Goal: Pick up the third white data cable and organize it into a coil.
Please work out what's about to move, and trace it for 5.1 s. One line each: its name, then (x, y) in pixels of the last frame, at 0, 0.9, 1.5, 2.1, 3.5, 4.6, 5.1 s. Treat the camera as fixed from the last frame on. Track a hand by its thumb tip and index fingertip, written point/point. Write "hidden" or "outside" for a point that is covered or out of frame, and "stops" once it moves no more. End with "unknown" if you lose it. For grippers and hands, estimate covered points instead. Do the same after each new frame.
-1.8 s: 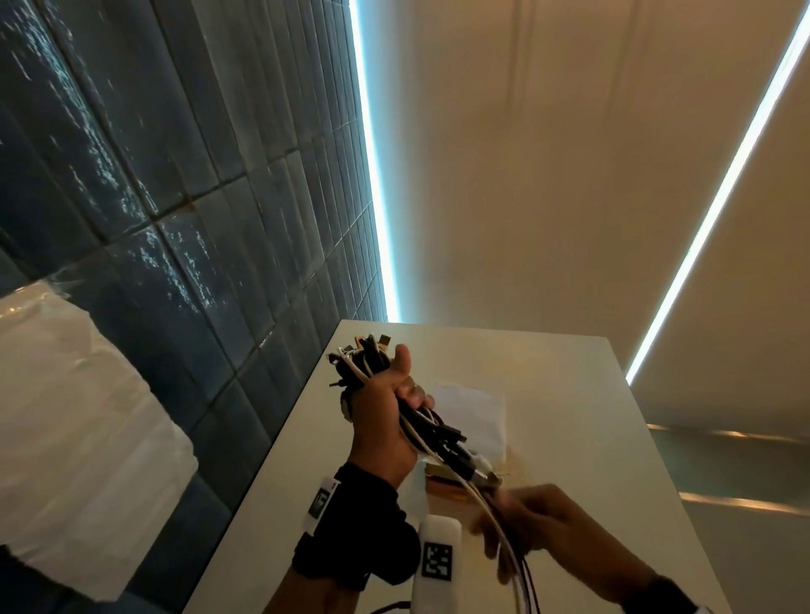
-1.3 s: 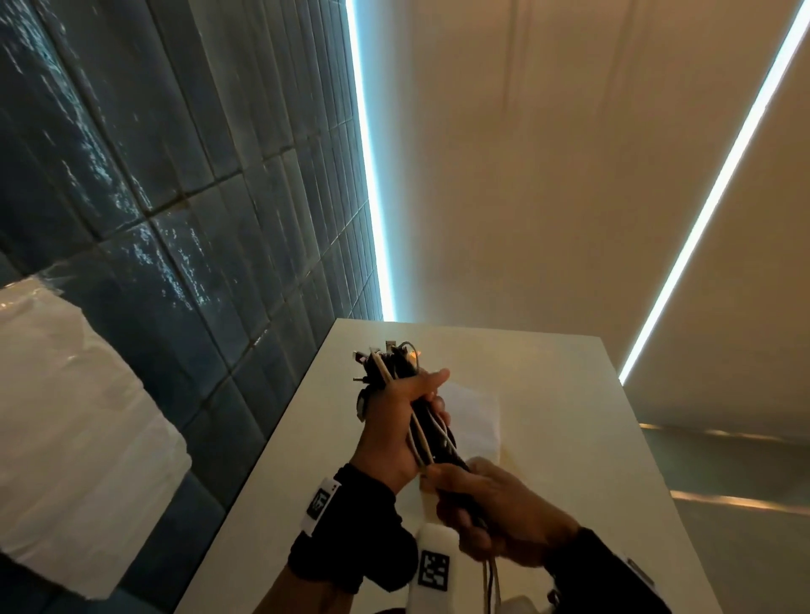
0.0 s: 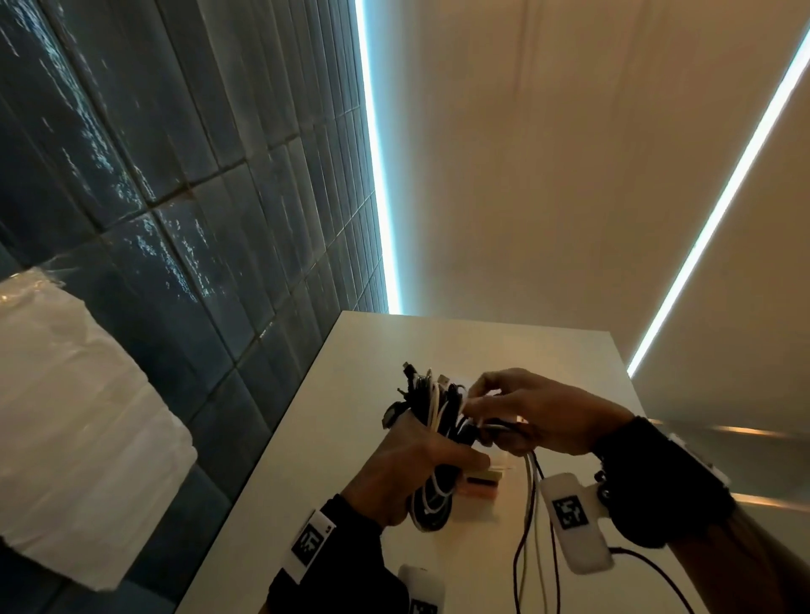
bundle of black and white data cables: (430, 446) (431, 439) (352, 381) (387, 372) (440, 464) (416, 413) (378, 391)
left hand: (485, 460)/(480, 440) (444, 387)/(467, 402) (377, 349)/(364, 363) (423, 352)/(405, 353) (486, 457)/(487, 458) (458, 377)/(460, 402) (401, 362)/(399, 373)
right hand: (465, 408)/(465, 412) (448, 374)/(441, 389) (451, 456)/(443, 472) (453, 413)/(441, 466) (482, 387)/(493, 417) (426, 420)/(430, 439) (431, 429)/(418, 449)

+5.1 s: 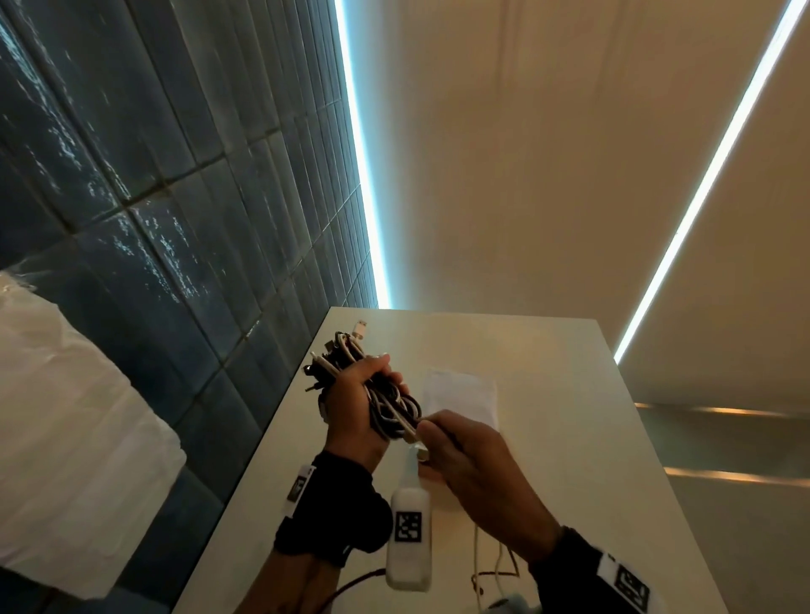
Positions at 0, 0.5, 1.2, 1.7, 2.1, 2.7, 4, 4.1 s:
bundle of black and white data cables: (367, 386) (378, 405) (417, 441) (410, 432) (400, 424) (361, 385) (412, 452) (418, 452)
left hand: (389, 357)/(387, 368) (418, 389)/(400, 386) (461, 433)/(460, 416) (451, 398)/(441, 407) (425, 380)/(439, 391) (383, 355)/(377, 361) (458, 433)/(448, 435) (454, 416)/(445, 423)
right hand: (421, 422)/(408, 443) (446, 467)/(442, 488) (463, 390)/(469, 395) (497, 355)/(486, 382) (408, 430)/(403, 399) (416, 482)/(416, 520) (486, 405)/(484, 429) (480, 393)/(485, 411)

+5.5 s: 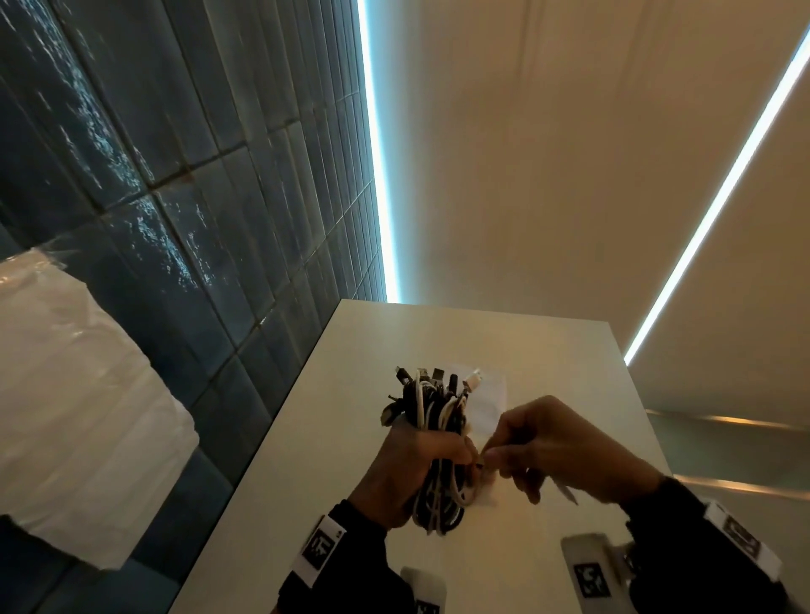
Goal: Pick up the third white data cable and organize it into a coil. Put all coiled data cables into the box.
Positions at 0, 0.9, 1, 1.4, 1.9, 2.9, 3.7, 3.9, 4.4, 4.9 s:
bundle of black and white data cables: (437, 449) (440, 444) (445, 439) (442, 431) (392, 476) (385, 504) (441, 550) (440, 565) (449, 564) (453, 497)
small reddish-brown box drawer: hidden hidden hidden hidden (458, 466) (456, 488) (453, 478) (453, 478) (453, 478) (454, 494)
left hand: (469, 454)/(472, 445) (485, 474)/(487, 431) (490, 455)/(488, 422) (397, 410)/(435, 382) (406, 514)/(405, 485) (391, 546)/(390, 522) (424, 547)/(440, 533) (446, 548)/(440, 533) (446, 552)/(486, 505) (429, 523)/(420, 513)
right hand: (486, 459)/(492, 467) (447, 454)/(438, 405) (424, 485)/(436, 399) (425, 445)/(438, 407) (432, 473)/(423, 470) (448, 525)/(449, 529) (439, 483)/(420, 531) (420, 538)/(402, 543) (427, 552)/(415, 550) (438, 493)/(421, 503)

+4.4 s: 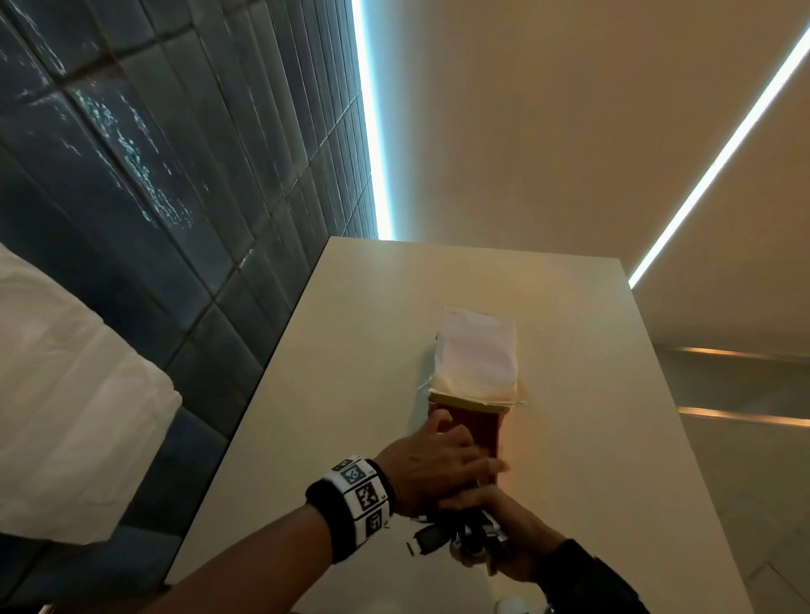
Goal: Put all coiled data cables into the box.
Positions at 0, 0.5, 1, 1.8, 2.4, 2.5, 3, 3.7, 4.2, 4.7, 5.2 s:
bundle of black and white data cables: (462, 519) (462, 448) (453, 442) (452, 441) (457, 444) stops
small reddish-brown box drawer: (471, 437) (462, 445) (462, 442) (462, 453) stops
left hand: (457, 505)/(500, 459) (435, 471)/(425, 460) (443, 454)/(440, 460) (412, 445)/(383, 414) (423, 427)/(420, 412) (425, 426)/(420, 413) (453, 481)/(446, 463) (436, 468)/(448, 460) (439, 461)/(418, 442) (450, 458)/(441, 448) (446, 472)/(446, 430)
right hand: (441, 513)/(425, 505) (446, 446)/(428, 455) (432, 437)/(443, 437) (480, 468)/(480, 466) (493, 451)/(493, 454) (490, 453)/(496, 459) (489, 462)/(487, 455) (486, 472)/(483, 472) (487, 463)/(486, 463) (480, 465)/(479, 457) (482, 474)/(484, 468)

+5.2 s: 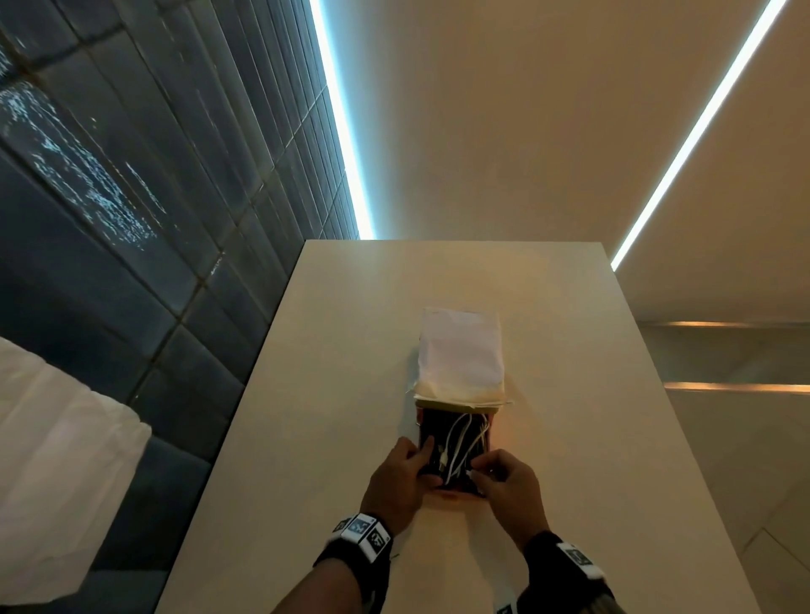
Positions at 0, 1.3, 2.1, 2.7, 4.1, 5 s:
bundle of black and white data cables: (453, 448) (454, 445) (454, 437) (455, 433) (458, 426) (457, 422)
small reddish-brown box drawer: (453, 457) (454, 456) (455, 449) (457, 442) (458, 434) (457, 430)
left hand: (437, 478)/(435, 435) (451, 471)/(431, 469) (444, 457)/(436, 439) (442, 447)/(435, 434) (435, 422)/(429, 418) (419, 419)/(417, 415)
right hand: (474, 477)/(475, 472) (457, 463)/(470, 472) (472, 426)/(487, 448) (473, 412)/(488, 435) (486, 430)/(489, 433) (488, 416)/(493, 423)

